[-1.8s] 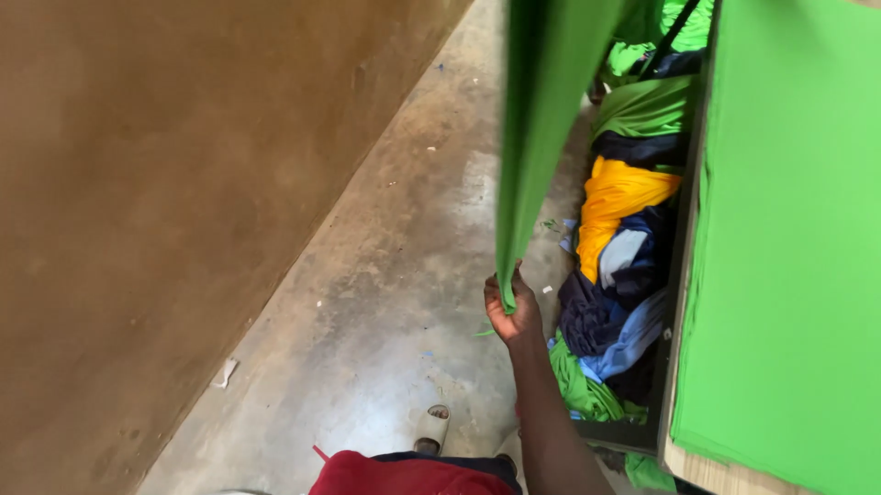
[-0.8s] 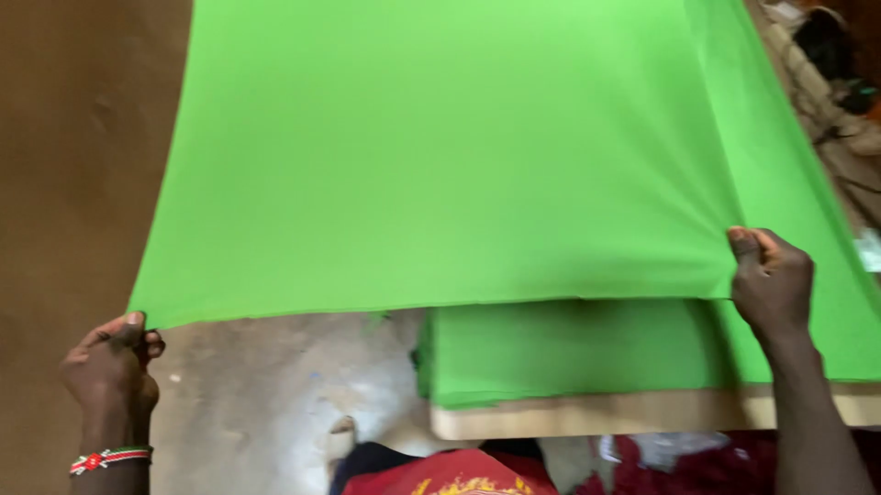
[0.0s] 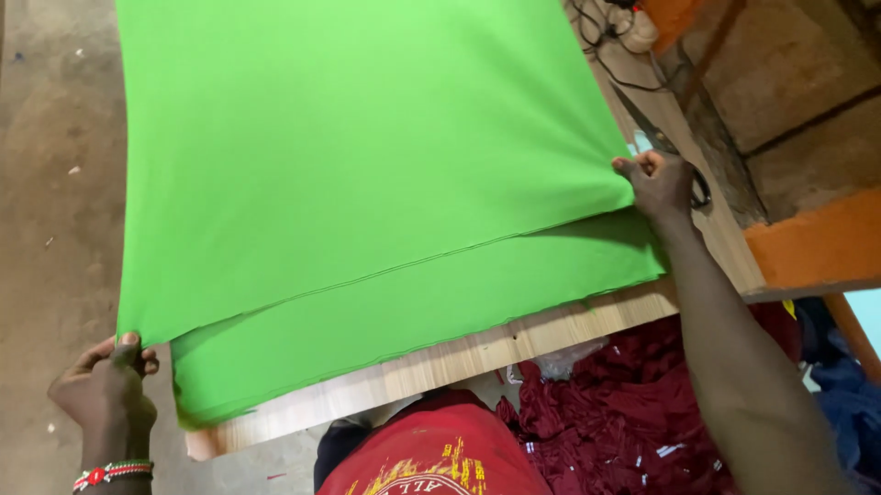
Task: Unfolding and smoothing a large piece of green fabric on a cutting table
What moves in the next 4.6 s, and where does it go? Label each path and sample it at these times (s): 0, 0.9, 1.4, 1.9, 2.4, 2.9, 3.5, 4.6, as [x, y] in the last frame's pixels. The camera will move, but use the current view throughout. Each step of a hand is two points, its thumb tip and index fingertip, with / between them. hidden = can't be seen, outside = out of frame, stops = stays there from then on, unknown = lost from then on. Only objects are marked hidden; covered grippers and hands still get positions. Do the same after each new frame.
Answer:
large green fabric sheet: [358, 131] [373, 151] [371, 135] [369, 141] [378, 160] [395, 177] [405, 185] [415, 180]
left hand: [135, 335]/[124, 340] [155, 362]/[149, 369] [152, 351]/[145, 359] [152, 360]/[147, 367] [161, 380]/[154, 386] [169, 396]/[161, 398] [170, 408]/[168, 409] [170, 414]/[168, 422]
right hand: [613, 158]/[632, 177] [628, 205]/[640, 199] [634, 201]/[645, 203] [631, 216]/[642, 217] [645, 229]/[656, 232] [654, 235]/[665, 237] [656, 242]/[669, 242] [659, 246]/[672, 245]

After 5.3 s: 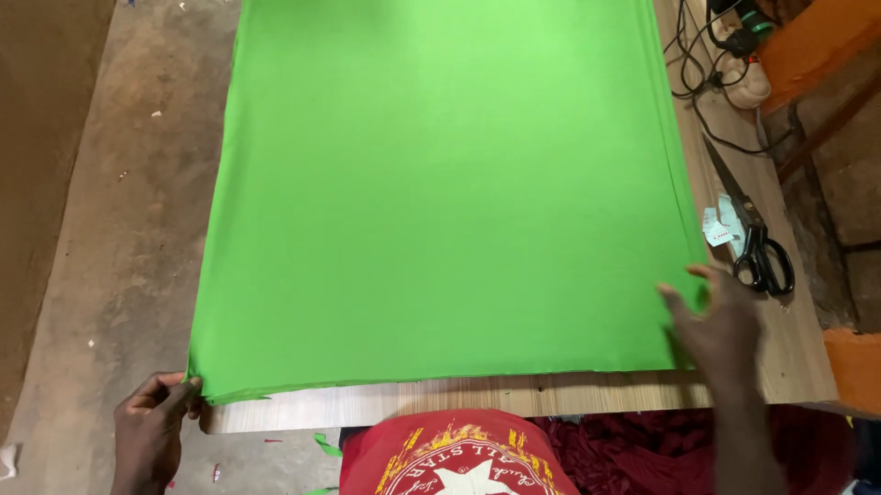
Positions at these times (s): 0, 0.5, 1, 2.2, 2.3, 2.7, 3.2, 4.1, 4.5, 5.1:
large green fabric sheet: [452, 186] [458, 180] [459, 157] stops
left hand: [195, 381]/[194, 384] [196, 383]/[197, 381] [435, 244]/[405, 191] [506, 241]/[473, 182] stops
right hand: [662, 292]/[687, 275] [645, 279]/[688, 245] [645, 277]/[690, 244] [569, 171]/[612, 138] [593, 174]/[637, 144] [624, 183]/[669, 153] [596, 202]/[646, 163] [640, 291]/[692, 253] [640, 290]/[691, 253] [647, 278]/[683, 252]

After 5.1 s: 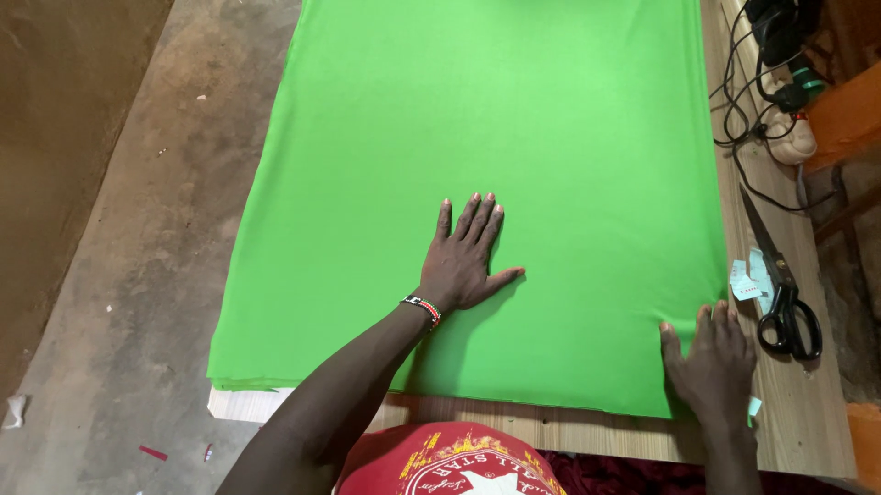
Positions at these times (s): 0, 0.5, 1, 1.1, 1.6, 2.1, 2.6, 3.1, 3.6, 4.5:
left hand: [523, 270]/[501, 205] [507, 250]/[501, 209] [507, 245]/[499, 202] [495, 233]/[478, 187] [339, 308]/[282, 283] [299, 281]/[229, 267] [370, 269]/[313, 239] [406, 262]/[357, 244] [526, 196]/[502, 156] [470, 110]/[440, 109]
right hand: [665, 325]/[706, 303] [508, 230]/[533, 198] [507, 224]/[529, 193] [507, 225]/[529, 194] stops

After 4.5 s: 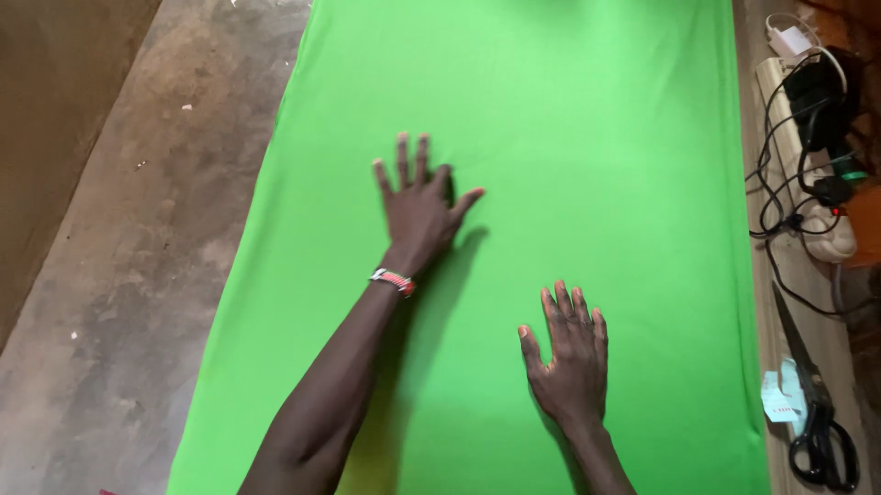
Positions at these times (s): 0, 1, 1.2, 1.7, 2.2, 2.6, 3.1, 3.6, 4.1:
left hand: [483, 193]/[448, 184] [426, 381]/[389, 348] [462, 337]/[435, 306] [440, 298]/[444, 270] [404, 412]/[384, 371] [329, 456]/[264, 404] [325, 491]/[256, 441] outside/[257, 432] outside
right hand: [523, 333]/[544, 292] [527, 355]/[536, 327] [519, 316]/[508, 298] [526, 292]/[524, 272] [534, 418]/[554, 381] [659, 453]/[701, 422] [711, 471]/[766, 452] [648, 442]/[691, 417] [205, 399]/[261, 343]

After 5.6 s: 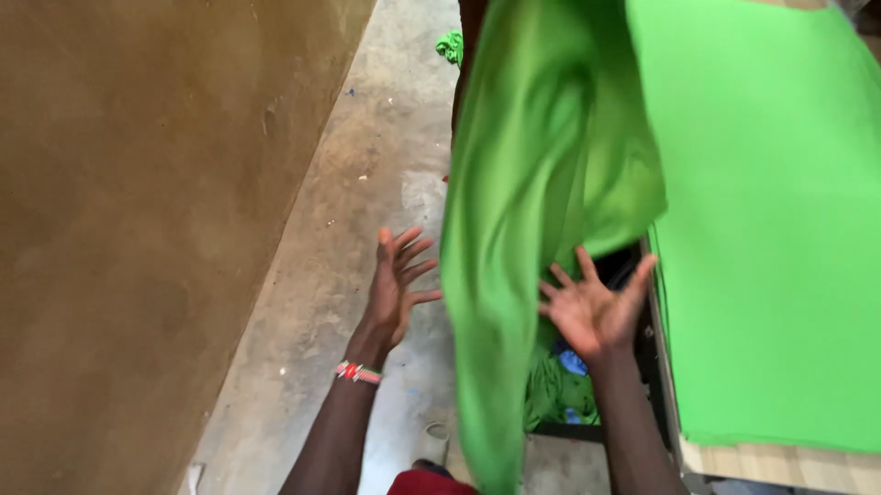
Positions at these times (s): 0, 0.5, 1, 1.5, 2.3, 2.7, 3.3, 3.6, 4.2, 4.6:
large green fabric sheet: [537, 172] [441, 210] [448, 263] [460, 274] [585, 390] [591, 381] [525, 335] [507, 314] [511, 311] [498, 321]
left hand: [390, 239]/[423, 234] [443, 352]/[446, 340] [492, 431]/[495, 416] [478, 466]/[499, 447] outside outside [531, 472]/[542, 489] [514, 468]/[513, 476] [520, 494]/[514, 485] outside
right hand: [648, 271]/[584, 253] [494, 343]/[499, 344] [478, 374]/[468, 357] [507, 450]/[525, 420] outside outside outside outside outside outside/[600, 478]

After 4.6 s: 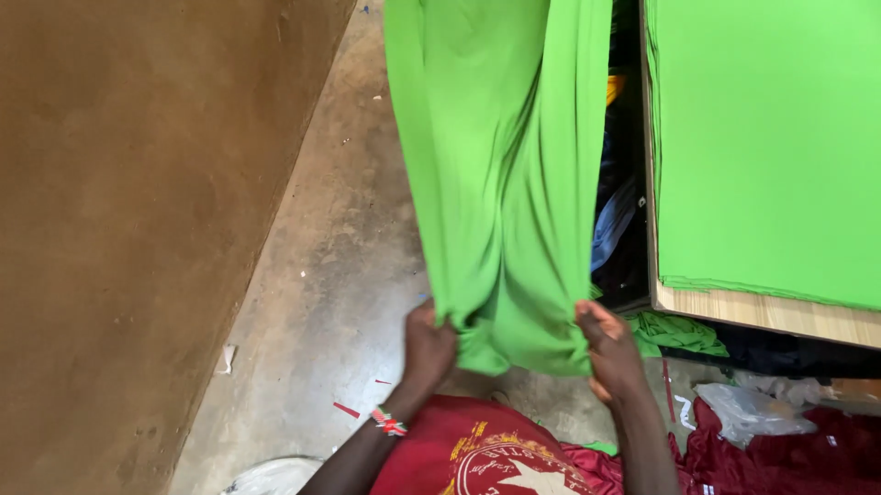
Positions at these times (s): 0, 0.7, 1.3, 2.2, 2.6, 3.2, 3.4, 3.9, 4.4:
large green fabric sheet: [498, 158] [482, 180] [482, 182] [489, 156] [485, 174] [480, 175] [480, 173] [494, 171] [506, 173]
left hand: [448, 320]/[460, 316] [476, 333]/[470, 340] [479, 319]/[475, 315] [472, 328]/[487, 328] [472, 328]/[486, 324] [468, 313]/[469, 322] [467, 310]/[471, 314] [482, 311]/[483, 315] [488, 321]/[492, 326]
right hand: [585, 307]/[583, 305] [517, 338]/[534, 361] [488, 329]/[496, 330] [496, 315]/[500, 316] [499, 325]/[501, 321] [491, 321]/[494, 319] [484, 327]/[494, 318] [484, 341]/[493, 333] [493, 336]/[498, 340]

